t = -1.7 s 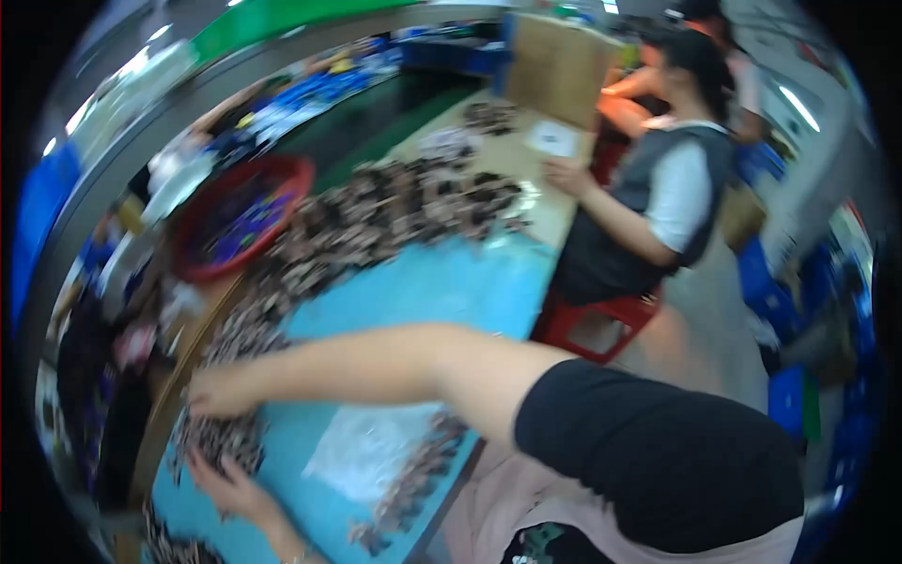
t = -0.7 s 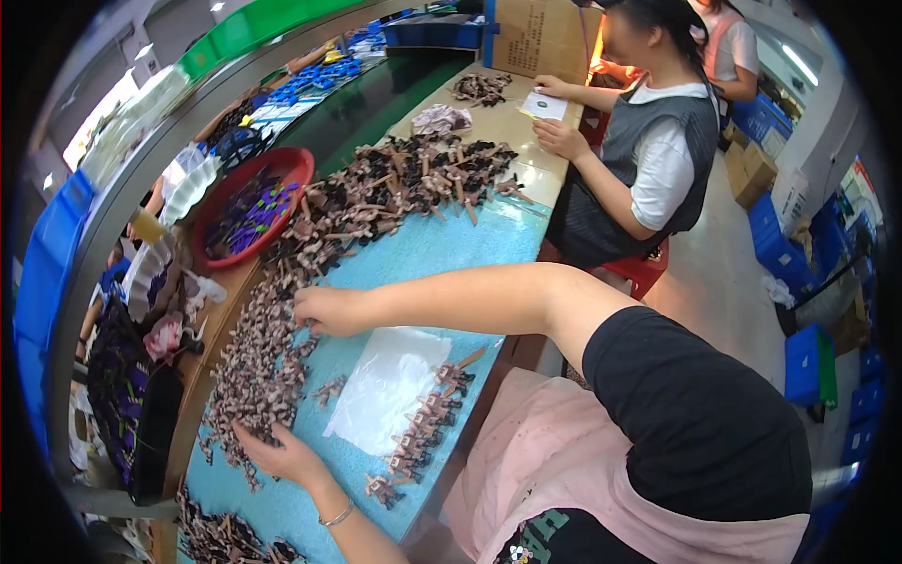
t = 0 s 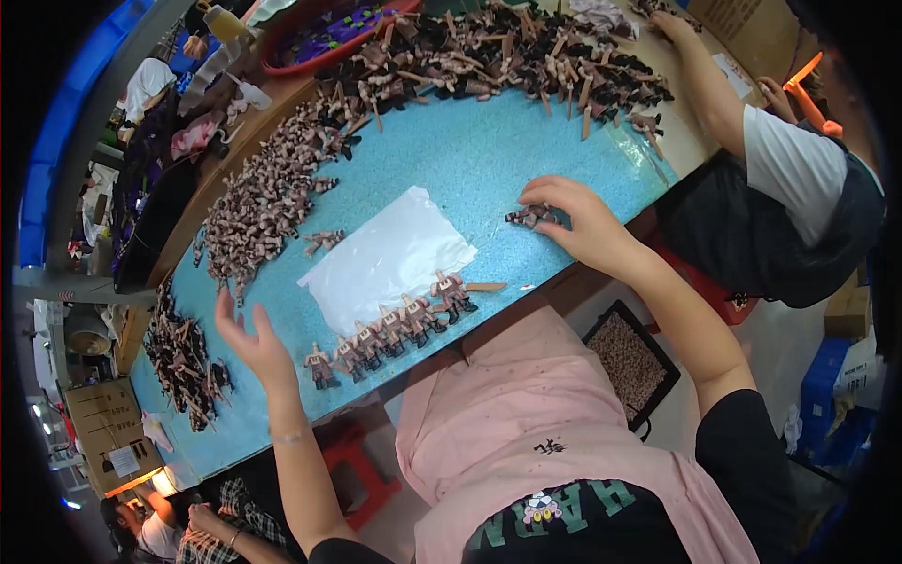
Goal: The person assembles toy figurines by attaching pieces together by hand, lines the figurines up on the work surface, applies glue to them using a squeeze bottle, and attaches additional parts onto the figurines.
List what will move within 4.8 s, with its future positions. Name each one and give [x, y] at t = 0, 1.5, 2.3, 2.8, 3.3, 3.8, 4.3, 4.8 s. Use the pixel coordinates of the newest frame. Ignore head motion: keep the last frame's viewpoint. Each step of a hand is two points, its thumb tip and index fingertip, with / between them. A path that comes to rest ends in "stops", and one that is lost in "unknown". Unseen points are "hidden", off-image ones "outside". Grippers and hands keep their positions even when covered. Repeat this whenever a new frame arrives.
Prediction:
headless toy figurine with sword: [320, 367] [308, 374] [306, 373] [307, 400] [376, 398] [373, 395] [375, 395] [374, 405]
small beige figurine limb piece: [530, 216] [435, 225] [401, 231] [449, 297] [396, 404] [396, 408] [397, 407] [400, 401]
left hand: [257, 306]/[226, 291] [337, 385]/[301, 362] [336, 383]/[299, 360] [335, 421]/[287, 392] [410, 422]/[360, 375] [414, 425]/[366, 376] [397, 415]/[371, 381] [385, 419]/[368, 403]
right hand: [539, 231]/[527, 208] [437, 219]/[425, 213] [395, 240]/[393, 229] [453, 282]/[433, 283] [416, 411]/[397, 395] [416, 415]/[391, 398] [414, 414]/[394, 400] [414, 407]/[393, 364]

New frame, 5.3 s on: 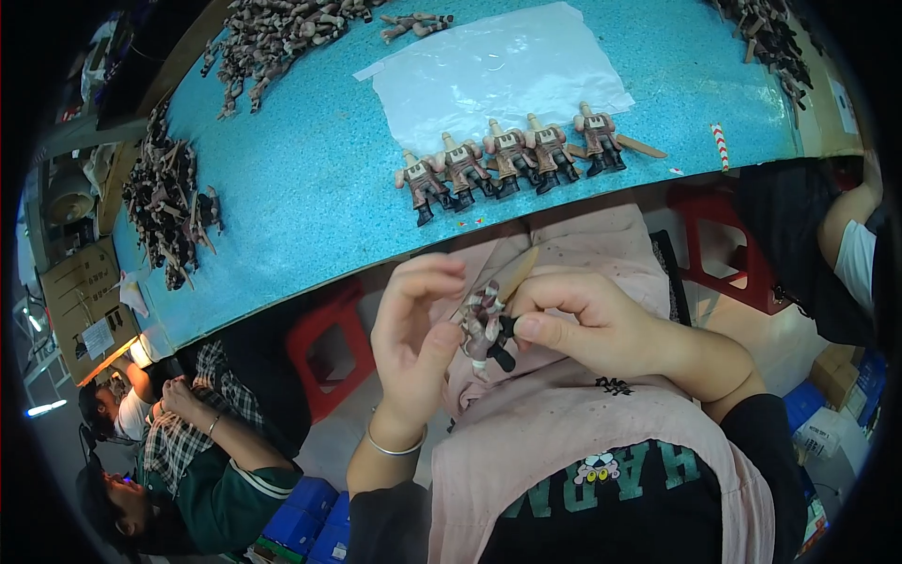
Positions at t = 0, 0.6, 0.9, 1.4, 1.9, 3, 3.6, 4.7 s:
headless toy figurine with sword: [488, 327] [497, 313] [497, 317] [505, 302] [453, 286] [253, 217] [225, 212] [225, 212]
headless toy figurine with sword: [421, 185] [421, 185] [421, 185] [421, 185] [421, 185] [421, 185] [432, 186] [466, 253]
small beige figurine limb piece: [478, 331] [495, 325] [493, 333] [504, 319] [462, 303] hidden hidden hidden
small beige figurine limb piece: [416, 25] [416, 25] [416, 25] [416, 25] [416, 25] [564, 40] [566, 21] [483, 278]
left hand: [465, 323]/[461, 284] [506, 335]/[493, 293] [509, 362]/[487, 272] [516, 362]/[511, 300] [470, 339]/[464, 291] [271, 229]/[250, 207] [440, 234]/[418, 163] [486, 300]/[461, 229]
right hand: [518, 325]/[528, 337] [518, 334]/[524, 320] [517, 342]/[516, 289] [525, 328]/[512, 254] [551, 140]/[530, 107] [558, 47]/[547, 37] [562, 36]/[554, 30] [506, 287]/[485, 259]

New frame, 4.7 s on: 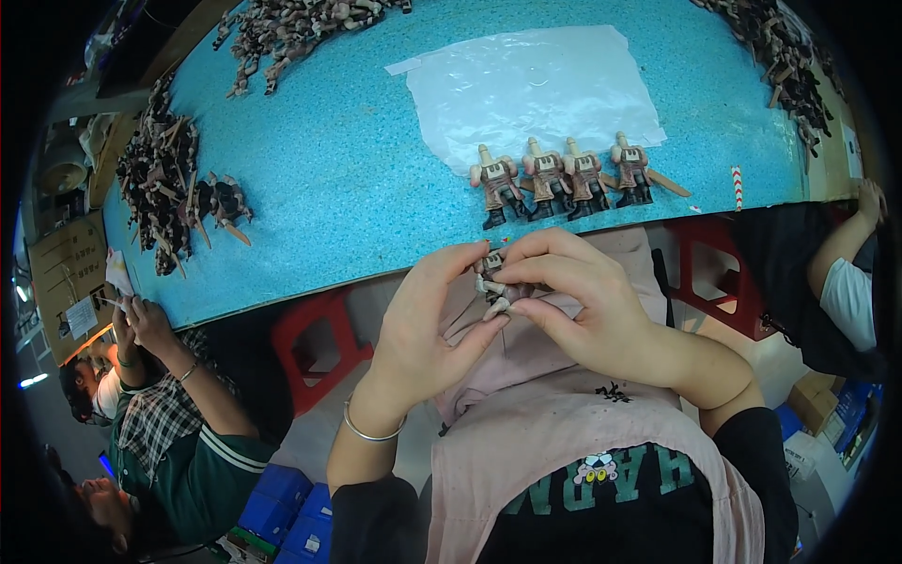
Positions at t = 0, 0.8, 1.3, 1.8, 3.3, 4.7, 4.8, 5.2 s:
headless toy figurine with sword: [490, 274] [496, 278] [508, 315] [524, 336] [499, 297] [376, 251] [315, 229] [250, 197]
small beige figurine limb piece: [500, 296] [506, 290] [525, 304] [511, 334] [497, 316] [391, 267] [328, 238] [259, 202]
small beige figurine limb piece: hidden hidden hidden hidden hidden [611, 44] [601, 49] [573, 69]
left hand: [498, 317]/[483, 245] [483, 292]/[485, 265] [491, 331]/[476, 302] [507, 336]/[509, 301] [511, 350]/[507, 297] [412, 273]/[382, 239] [350, 243]/[318, 219] [266, 199]/[247, 183]
right hand: [522, 306]/[505, 278] [525, 305]/[513, 272] [558, 285]/[533, 301] [543, 329]/[552, 349] [545, 301]/[533, 242] [597, 49]/[588, 31] [587, 55]/[579, 36] [566, 75]/[555, 61]

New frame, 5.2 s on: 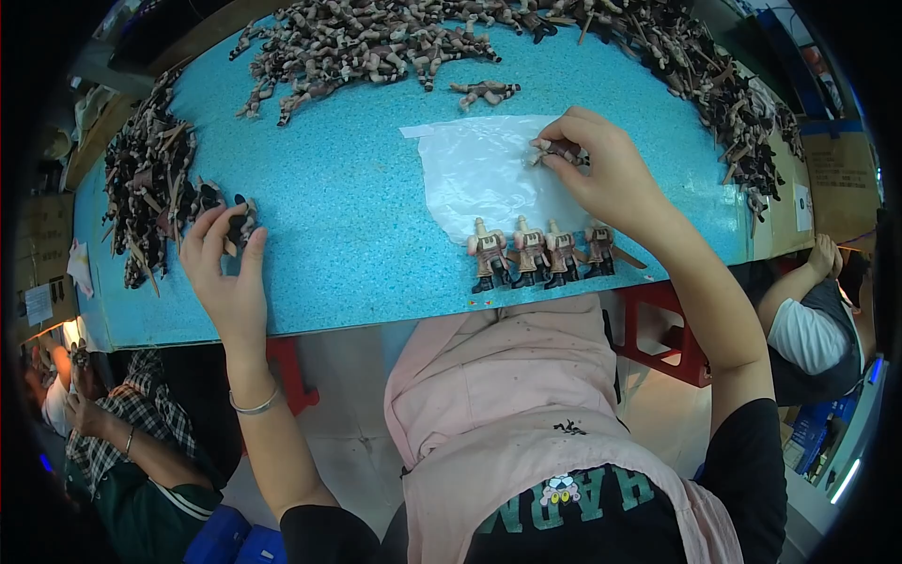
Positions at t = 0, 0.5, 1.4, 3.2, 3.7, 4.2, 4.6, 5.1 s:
headless toy figurine with sword: [489, 254] [489, 254] [479, 332] [485, 366] [486, 392] [498, 366] [493, 376] [465, 355]
small beige figurine limb piece: [558, 152] [595, 160] [487, 342] [483, 364] [481, 396] [497, 380] [492, 391] [469, 370]
left hand: [256, 231]/[239, 210] [466, 299]/[466, 231] [477, 364]/[469, 307] [456, 371]/[445, 340] [481, 390]/[484, 373] [495, 397]/[474, 335] [510, 422]/[506, 367] [487, 396]/[475, 354]
right hand: [552, 157]/[544, 143] [599, 160]/[576, 155] [503, 353]/[485, 329] [516, 357]/[507, 370] [508, 399]/[509, 391] [504, 394]/[510, 358] [511, 392]/[502, 327] [539, 286]/[527, 251]

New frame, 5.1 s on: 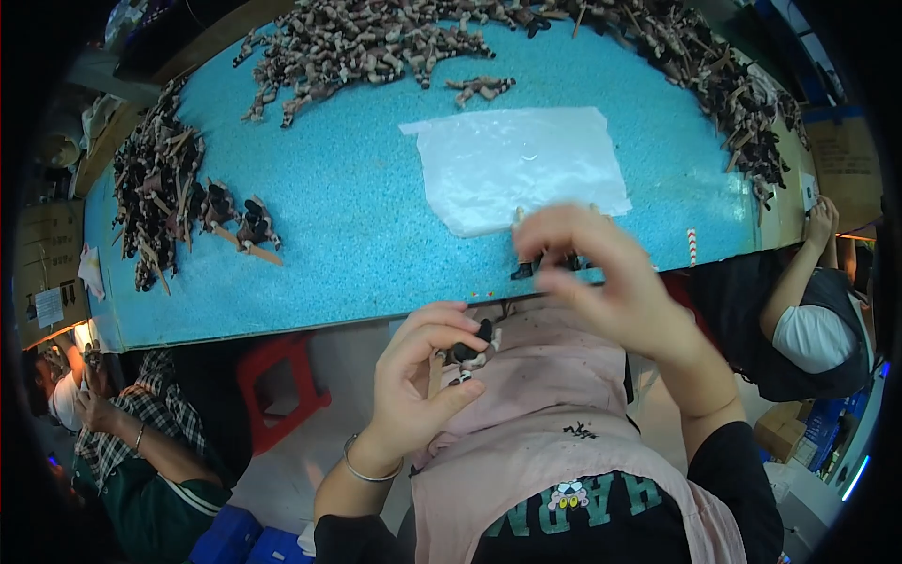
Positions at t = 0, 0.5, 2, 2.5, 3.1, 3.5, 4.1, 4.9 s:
headless toy figurine with sword: [524, 245] [524, 245] [524, 245] [506, 256] [501, 316] [502, 316] [500, 321] [511, 362]
small beige figurine limb piece: [479, 89] [492, 74] [629, 241] [608, 256] [509, 324] [508, 324] [509, 326] [504, 364]
left hand: [491, 388]/[479, 347] [474, 384]/[462, 339] [294, 213]/[254, 171] [492, 290]/[493, 233] [494, 345]/[491, 289] [498, 345]/[486, 291] [487, 322]/[486, 299] [497, 349]/[502, 333]
right hand: [541, 277]/[527, 240] [493, 80]/[486, 63] [643, 219]/[609, 216] [620, 249]/[591, 239] [522, 333]/[505, 309] [519, 336]/[503, 311] [516, 336]/[506, 311] [529, 354]/[535, 370]

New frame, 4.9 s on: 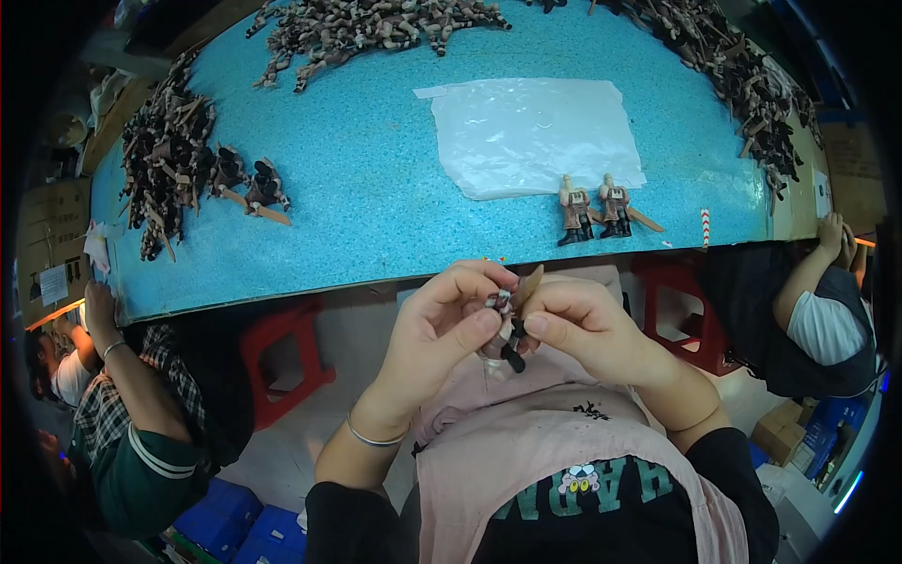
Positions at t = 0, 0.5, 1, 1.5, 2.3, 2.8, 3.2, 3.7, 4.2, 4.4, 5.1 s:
headless toy figurine with sword: [505, 327] [501, 304] [504, 311] [478, 296] [452, 262] [196, 168] hidden hidden hidden hidden hidden
headless toy figurine with sword: [574, 209] [574, 209] [574, 209] [574, 209] [574, 209] [574, 209] [574, 209] [573, 213] [493, 242] [499, 266] [502, 270]
small beige figurine limb piece: [498, 330] [500, 316] [501, 326] [483, 308] [461, 271] hidden hidden hidden hidden hidden hidden
small beige figurine limb piece: hidden hidden hidden hidden hidden outside [607, 66] [563, 115] [588, 176] [525, 254] [511, 279]
left hand: [492, 315]/[498, 300] [503, 325]/[482, 272] [515, 352]/[512, 301] [489, 332]/[481, 290] [468, 288]/[455, 253] [210, 154]/[189, 156] [236, 153]/[210, 125] [552, 254]/[566, 182] [491, 279]/[480, 218] [492, 298]/[481, 237] [499, 305]/[488, 247]
right hand: [526, 324]/[533, 343] [510, 338]/[517, 299] [517, 334]/[506, 280] [549, 186]/[536, 154] [480, 16]/[495, 11] outside [596, 69]/[587, 57] [557, 119]/[557, 106] [588, 169]/[563, 165] [543, 260]/[521, 238] [521, 294]/[500, 266]

